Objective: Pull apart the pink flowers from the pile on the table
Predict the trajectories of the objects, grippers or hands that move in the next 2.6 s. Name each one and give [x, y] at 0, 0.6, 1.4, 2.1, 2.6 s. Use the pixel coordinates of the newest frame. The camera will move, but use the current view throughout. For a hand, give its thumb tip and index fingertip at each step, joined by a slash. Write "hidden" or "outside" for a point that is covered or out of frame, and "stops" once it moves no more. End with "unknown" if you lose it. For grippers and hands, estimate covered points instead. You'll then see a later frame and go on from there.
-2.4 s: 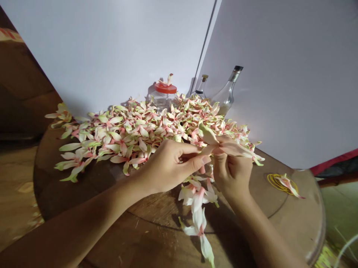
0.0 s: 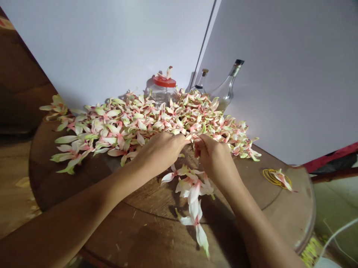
left hand: [185, 142]/[178, 151] [172, 145]/[174, 151] [187, 141]/[193, 136] [185, 138]/[186, 137] [188, 139]/[193, 128]
right hand: [199, 142]/[197, 153] [191, 141]/[197, 147] [196, 141]/[199, 150] [191, 142]/[193, 137] [193, 142]/[191, 137]

